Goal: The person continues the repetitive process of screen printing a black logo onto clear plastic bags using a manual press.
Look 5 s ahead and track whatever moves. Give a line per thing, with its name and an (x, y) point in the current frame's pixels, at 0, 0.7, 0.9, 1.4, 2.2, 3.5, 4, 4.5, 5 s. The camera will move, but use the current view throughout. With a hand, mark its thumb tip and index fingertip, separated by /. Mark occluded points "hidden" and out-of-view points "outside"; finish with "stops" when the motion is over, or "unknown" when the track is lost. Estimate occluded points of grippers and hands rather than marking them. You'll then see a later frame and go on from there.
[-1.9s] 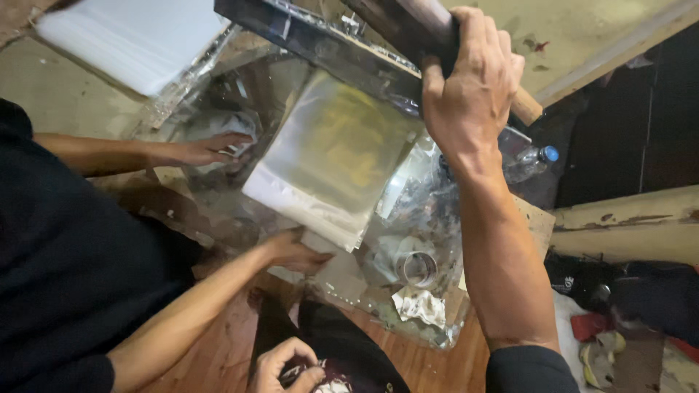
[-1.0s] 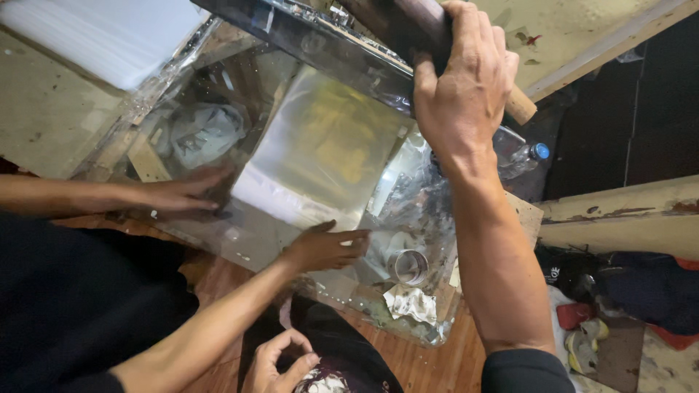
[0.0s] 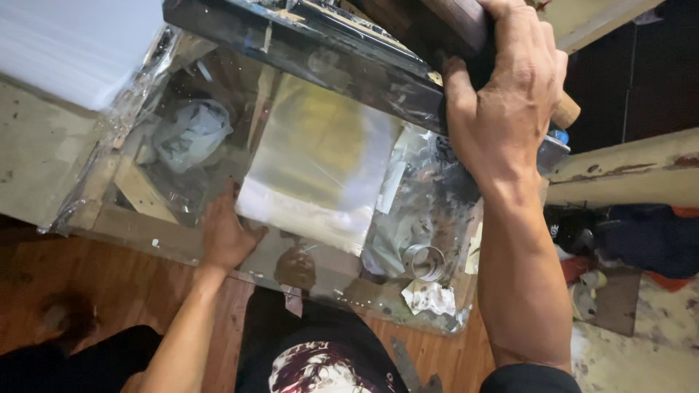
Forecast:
wooden squeegee: (472, 33) (461, 32) (458, 25) (453, 20) (442, 28) (335, 191) (341, 137) (345, 76) (423, 43)
paint-spattered screen printing frame: (366, 38) (367, 41) (370, 35) (369, 33) (343, 46) (338, 129) (339, 122) (326, 119) (325, 51)
left hand: (268, 234)/(231, 185) (274, 230)/(242, 185) (277, 233)/(246, 187) (287, 235)/(253, 191) (283, 231)/(251, 188) (255, 241)/(253, 250) (256, 240)/(251, 255) (250, 235)/(229, 253) (250, 169)/(237, 128)
right hand: (453, 73)/(475, 23) (454, 76)/(481, 19) (458, 76)/(485, 18) (459, 71)/(484, 19) (453, 82)/(484, 37) (334, 210)/(333, 182) (343, 156)/(346, 126) (348, 94)/(347, 69) (437, 71)/(466, 45)

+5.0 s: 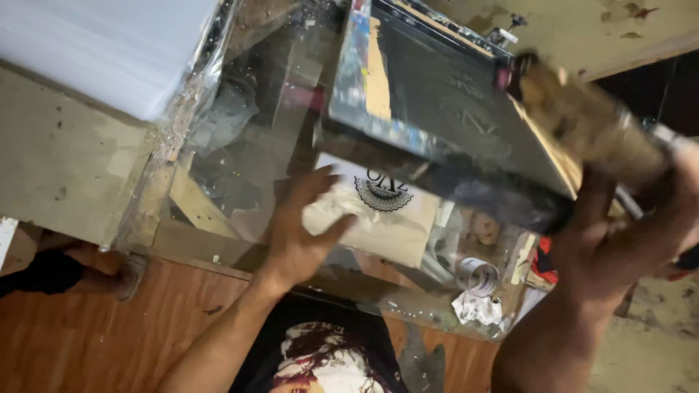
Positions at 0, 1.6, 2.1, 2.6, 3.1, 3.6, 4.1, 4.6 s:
wooden squeegee: (595, 129) (631, 85) (564, 165) (452, 234) (457, 54) (426, 130) (407, 222) (399, 202)
paint-spattered screen printing frame: (453, 109) (473, 112) (454, 139) (419, 147) (392, 156) (401, 154) (403, 149) (403, 147)
clear plastic bag: (377, 196) (353, 172) (131, 154) (115, 159) stops
left hand: (354, 230)/(334, 179) (255, 195)/(265, 196) (19, 210)/(19, 199) (347, 300)/(326, 261) (325, 274)/(312, 281) (328, 278)/(317, 288) (324, 267)/(319, 260) (329, 273)/(326, 269)
right hand: (610, 164)/(665, 152) (612, 161)/(694, 113) (587, 197)/(629, 192) (477, 256)/(476, 233) (455, 85)/(455, 47) (427, 146)/(421, 121) (408, 241)/(404, 216) (401, 224)/(402, 189)

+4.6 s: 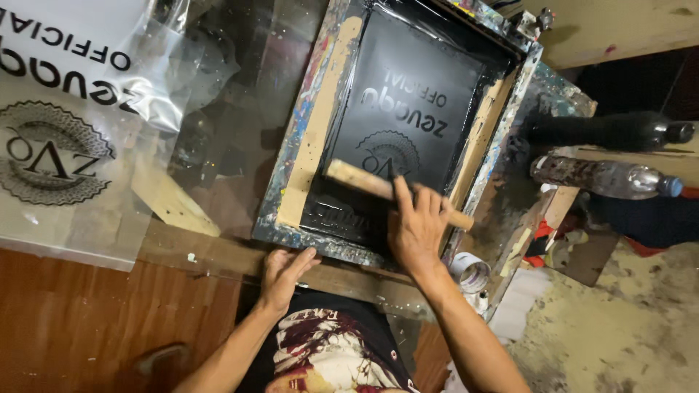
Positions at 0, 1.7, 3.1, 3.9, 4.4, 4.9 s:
wooden squeegee: (395, 194) hidden (462, 251) (441, 94) (394, 217) (420, 129)
paint-spattered screen printing frame: (404, 126) hidden (436, 155) (403, 129) (408, 132) (404, 124)
clear plastic bag: hidden (378, 176) (128, 190) hidden hidden hidden
left hand: (314, 259)/(312, 253) (303, 217)/(295, 205) (326, 309)/(312, 261) (315, 275)/(293, 276) (306, 253)/(298, 249) (319, 256)/(315, 258)

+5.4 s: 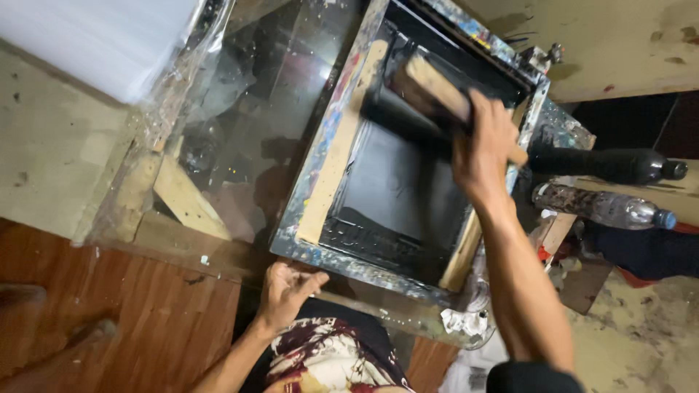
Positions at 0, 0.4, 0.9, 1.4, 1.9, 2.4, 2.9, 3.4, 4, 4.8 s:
wooden squeegee: (459, 109) (578, 284) outside outside outside (567, 271) (441, 273) (438, 166) (408, 222) (455, 92)
paint-spattered screen printing frame: (413, 153) (484, 149) (536, 136) (540, 132) (524, 135) (487, 181) (436, 175) (418, 152) (413, 149) (411, 146)
clear plastic bag: hidden (375, 268) (375, 268) (418, 207) (386, 216) (139, 156) (144, 225) (144, 225) hidden hidden
left hand: (327, 283)/(316, 302) (388, 335)/(385, 267) (325, 221)/(315, 205) (333, 233)/(318, 209) (234, 208)/(250, 214) outside (341, 313)/(324, 296) (325, 286)/(304, 282) (313, 261)/(305, 253) (319, 266)/(318, 287)
right hand: (459, 139)/(470, 99) (603, 321)/(636, 301) outside outside outside (587, 317)/(623, 320) (454, 301)/(460, 269) (442, 181)/(442, 147) (412, 242)/(410, 208) (445, 124)/(463, 81)

